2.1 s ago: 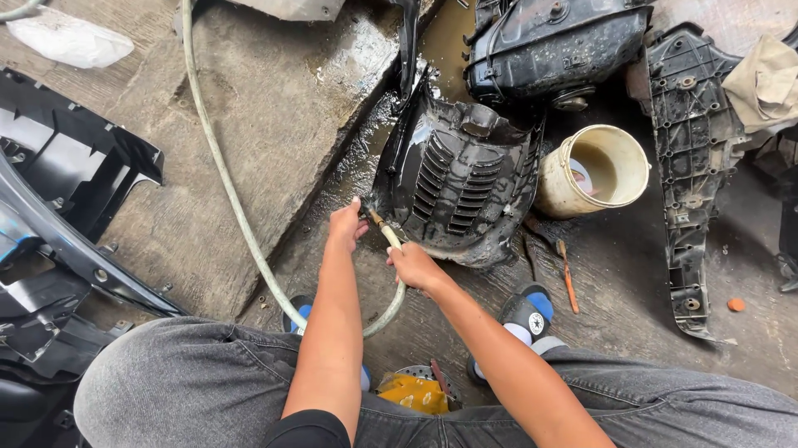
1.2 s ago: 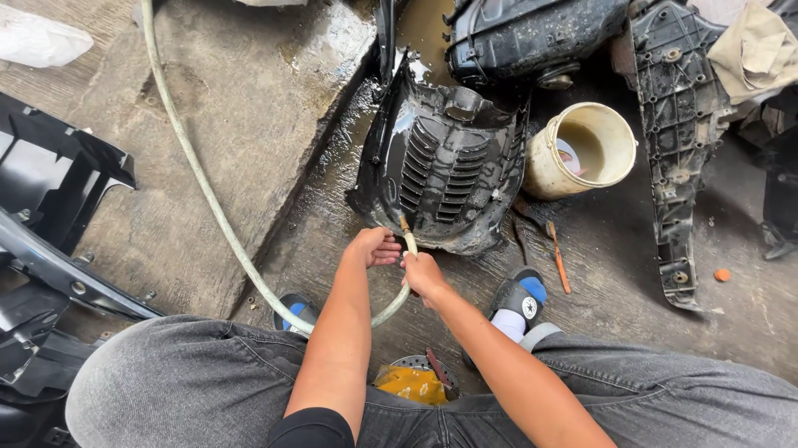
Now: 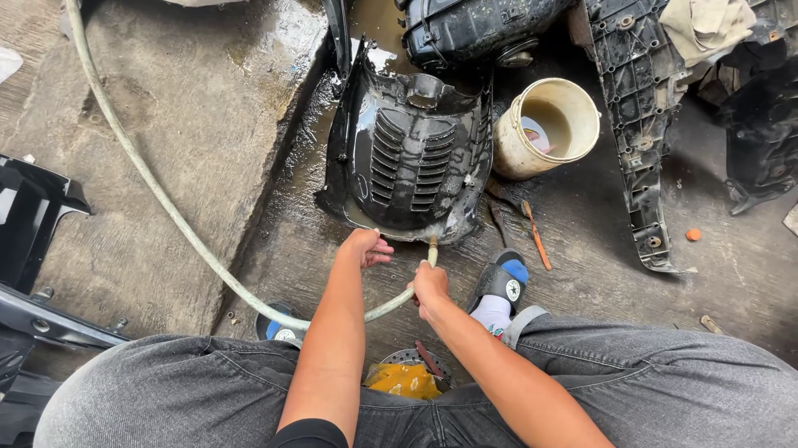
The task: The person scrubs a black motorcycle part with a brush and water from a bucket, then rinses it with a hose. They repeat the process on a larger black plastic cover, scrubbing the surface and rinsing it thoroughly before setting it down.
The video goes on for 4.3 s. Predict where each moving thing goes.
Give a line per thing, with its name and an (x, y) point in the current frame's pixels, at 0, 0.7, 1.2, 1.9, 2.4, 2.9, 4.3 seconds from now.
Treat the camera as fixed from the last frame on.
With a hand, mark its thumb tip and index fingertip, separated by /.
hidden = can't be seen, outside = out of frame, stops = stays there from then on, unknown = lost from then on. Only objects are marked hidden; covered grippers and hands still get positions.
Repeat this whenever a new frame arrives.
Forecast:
pale green hose with brass nozzle: (433, 254) (456, 235) (461, 210) (463, 162) (429, 138) (399, 138) (397, 233)
left hand: (374, 231)/(384, 246) (374, 234)/(381, 250) (373, 235)/(380, 254) (368, 245)/(376, 263) (369, 240)/(375, 259) (378, 248)/(373, 259) (374, 241)/(377, 253)
right hand: (423, 265)/(416, 275) (448, 243)/(439, 253) (450, 216)/(441, 229) (456, 174)/(447, 184) (423, 152)/(416, 164) (393, 151)/(390, 163) (391, 252)/(385, 263)

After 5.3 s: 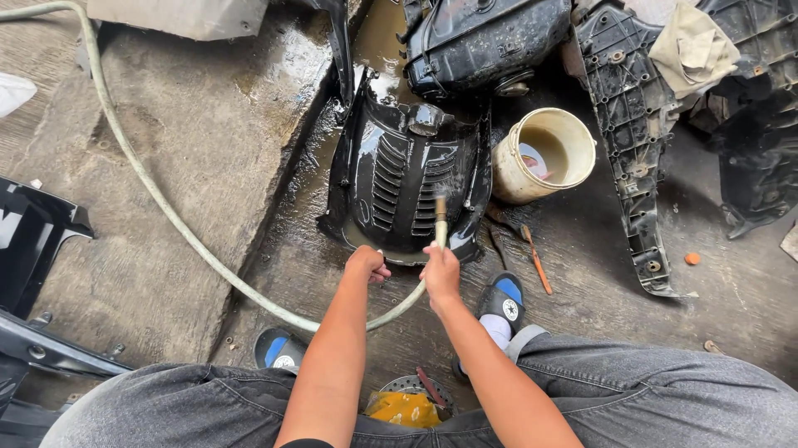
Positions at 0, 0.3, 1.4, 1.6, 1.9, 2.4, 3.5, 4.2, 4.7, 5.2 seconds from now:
black vented plastic motorcycle cover: (410, 180) (415, 180) (405, 180) (405, 180) (405, 180) (405, 180) (405, 180) (405, 180) (384, 161) (371, 112)
pale green hose with brass nozzle: (441, 233) (429, 279) (470, 215) (471, 183) (464, 172) (384, 162) (314, 205) (295, 209) (321, 241) (321, 241)
left hand: (380, 253)/(385, 269) (383, 251)/(389, 268) (427, 180)/(427, 176) (399, 211)/(391, 178) (398, 207)/(391, 180) (330, 168)/(334, 161) (323, 171)/(336, 176) (316, 205)/(305, 214) (275, 184)/(275, 186) (290, 112)/(268, 128)
right hand: (433, 246)/(423, 253) (419, 290)/(411, 300) (456, 226)/(446, 238) (458, 195)/(447, 205) (446, 194)/(442, 199) (380, 184)/(376, 195) (313, 230)/(302, 241) (480, 201)/(474, 203) (468, 175)/(466, 199) (467, 144)/(461, 155)

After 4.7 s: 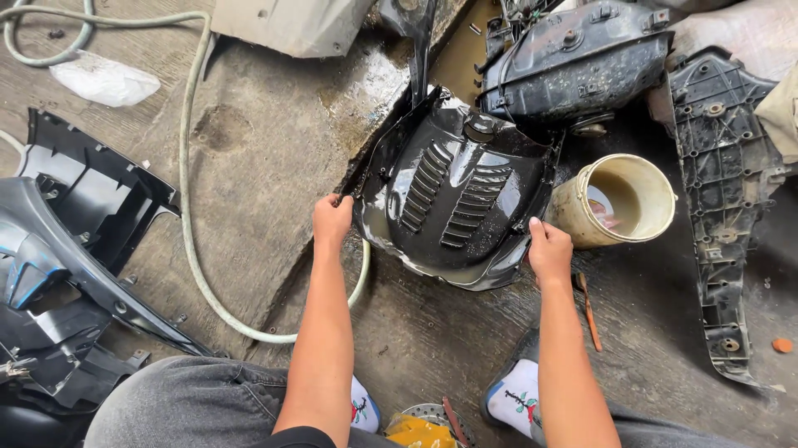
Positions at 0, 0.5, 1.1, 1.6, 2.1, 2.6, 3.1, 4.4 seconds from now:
black vented plastic motorcycle cover: (456, 194) (453, 148) (491, 83) (499, 123) (442, 118) (422, 147) (404, 150) (429, 195)
pale green hose with brass nozzle: (365, 246) (365, 246) (365, 246) (365, 246) (365, 246) (365, 246) (365, 246) (320, 204)
left hand: (349, 199)/(349, 201) (378, 140)/(354, 150) (475, 68)/(459, 65) (549, 117)/(523, 85) (359, 64)/(364, 74) (338, 73)/(340, 84) (340, 74)/(344, 81) (301, 250)/(291, 246)
right hand: (540, 220)/(534, 244) (545, 189)/(537, 199) (524, 184)/(512, 185) (458, 206)/(445, 204) (606, 229)/(604, 239) (534, 215)/(526, 207) (470, 238)/(462, 231) (467, 270)/(469, 257)

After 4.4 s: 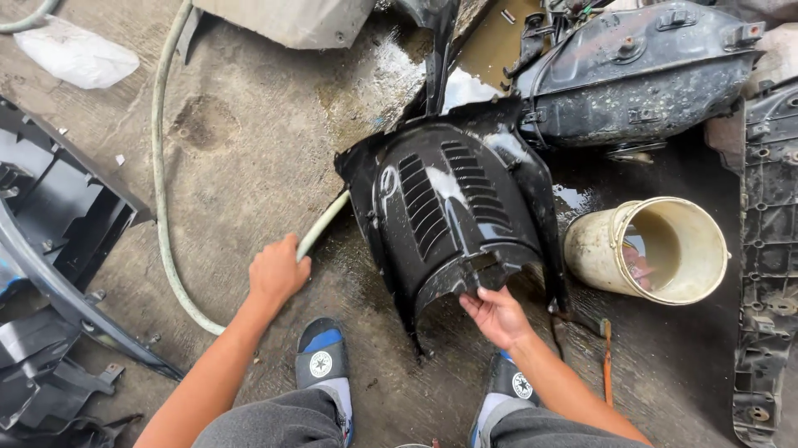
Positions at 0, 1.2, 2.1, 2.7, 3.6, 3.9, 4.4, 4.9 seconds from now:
black vented plastic motorcycle cover: (449, 205) (458, 227) (442, 171) (466, 182) (440, 179) (451, 175) (457, 170) (457, 170)
pale green hose with brass nozzle: (327, 217) (322, 134) stops
orange toothbrush: (607, 367) (607, 367) (607, 367) (607, 367) (543, 333) (480, 312) (491, 311) (491, 311)
flat dark metal scraper: (556, 339) (556, 339) (556, 339) (586, 354) (556, 336) (486, 305) (515, 308) (517, 294)
dark-handled scrub brush: (581, 321) (581, 321) (581, 321) (581, 321) (581, 321) (581, 321) (581, 321) (618, 343)
left hand: (304, 258)/(293, 252) (380, 251)/(350, 244) (383, 239)/(368, 228) (337, 221)/(326, 208) (373, 243)/(368, 238) (372, 230)/(365, 220) (422, 250)/(413, 215) (423, 263)/(420, 228)
right hand: (482, 292)/(486, 278) (468, 310)/(473, 286) (612, 312)/(611, 303) (602, 375)/(618, 373) (576, 353)/(578, 340) (508, 319)/(504, 309) (539, 321)/(535, 308) (624, 350)/(629, 342)

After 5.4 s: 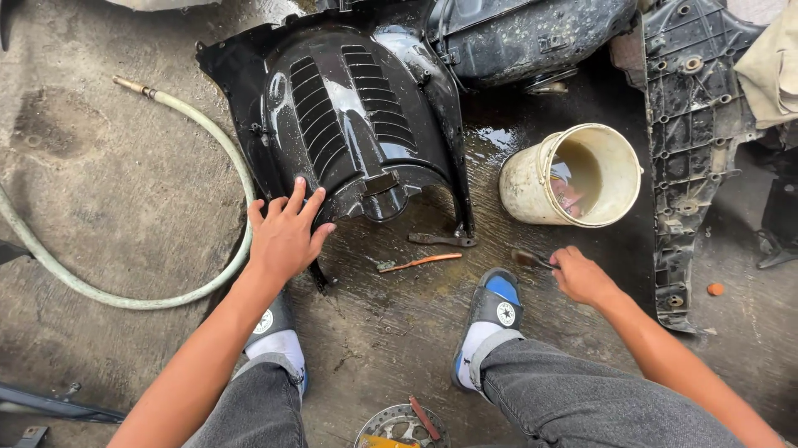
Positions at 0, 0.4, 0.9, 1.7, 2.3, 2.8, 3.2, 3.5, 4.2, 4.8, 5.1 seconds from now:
pale green hose with brass nozzle: (170, 101) (170, 101) (170, 101) (170, 101) (187, 122) (321, 134) (328, 213) (329, 224) (327, 234) (316, 248) (312, 243)
dark-handled scrub brush: (537, 261) (494, 215) (478, 212) (520, 235) (473, 228) stops
left hand: (332, 225)/(320, 191) (327, 218)/(326, 179) (323, 214)/(321, 176) (244, 225)/(213, 219) (196, 210)/(176, 207) (247, 310)/(248, 317) (303, 175)/(314, 171) (315, 184)/(311, 190) (305, 188)/(317, 186) (298, 193)/(310, 190) (311, 188)/(294, 194)
right hand: (555, 274)/(557, 264) (514, 221)/(507, 209) (475, 214)/(479, 210) (518, 239)/(520, 222) (361, 201)/(369, 207) (330, 154)/(311, 164) (342, 235)/(335, 245) (340, 247)/(341, 254) (337, 257)/(344, 265) (324, 271)/(335, 275) (324, 265)/(329, 272)

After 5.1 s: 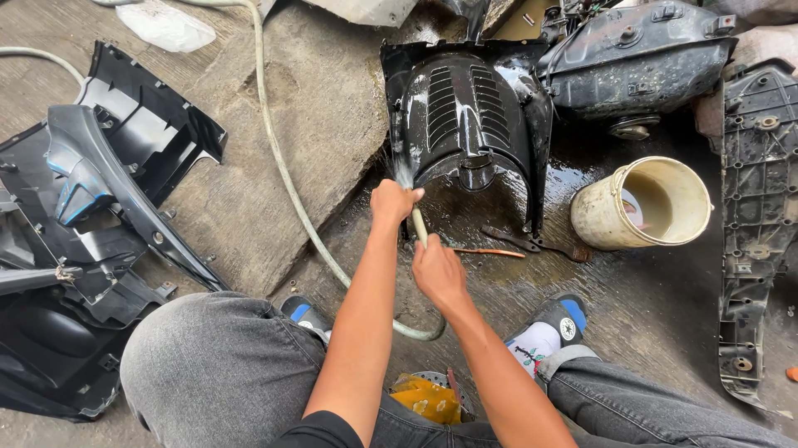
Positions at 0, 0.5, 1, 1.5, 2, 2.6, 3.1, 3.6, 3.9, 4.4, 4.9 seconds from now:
black vented plastic motorcycle cover: (466, 115) (466, 115) (465, 114) (466, 114) (466, 120) (463, 113) (458, 101) (456, 94) (458, 95) (458, 98) (469, 109)
pale green hose with brass nozzle: (419, 224) (422, 245) (428, 258) (426, 257) (423, 241) (411, 172) (410, 140) (400, 122) (401, 107) (472, 99) (522, 150)
left hand: (421, 195)/(405, 198) (394, 217)/(394, 215) (398, 222)/(393, 219) (396, 219)/(391, 221) (396, 220)/(391, 202) (393, 216)/(387, 195) (393, 212)/(388, 192) (392, 213)/(388, 195) stops
right hand: (425, 242)/(424, 254) (429, 261)/(429, 270) (435, 273)/(437, 290) (433, 274)/(433, 289) (429, 258)/(428, 272) (418, 186)/(417, 199) (411, 150)/(413, 161) (397, 133)/(399, 143) (397, 116)/(400, 128) (465, 109)/(460, 120) (514, 159)/(506, 169)

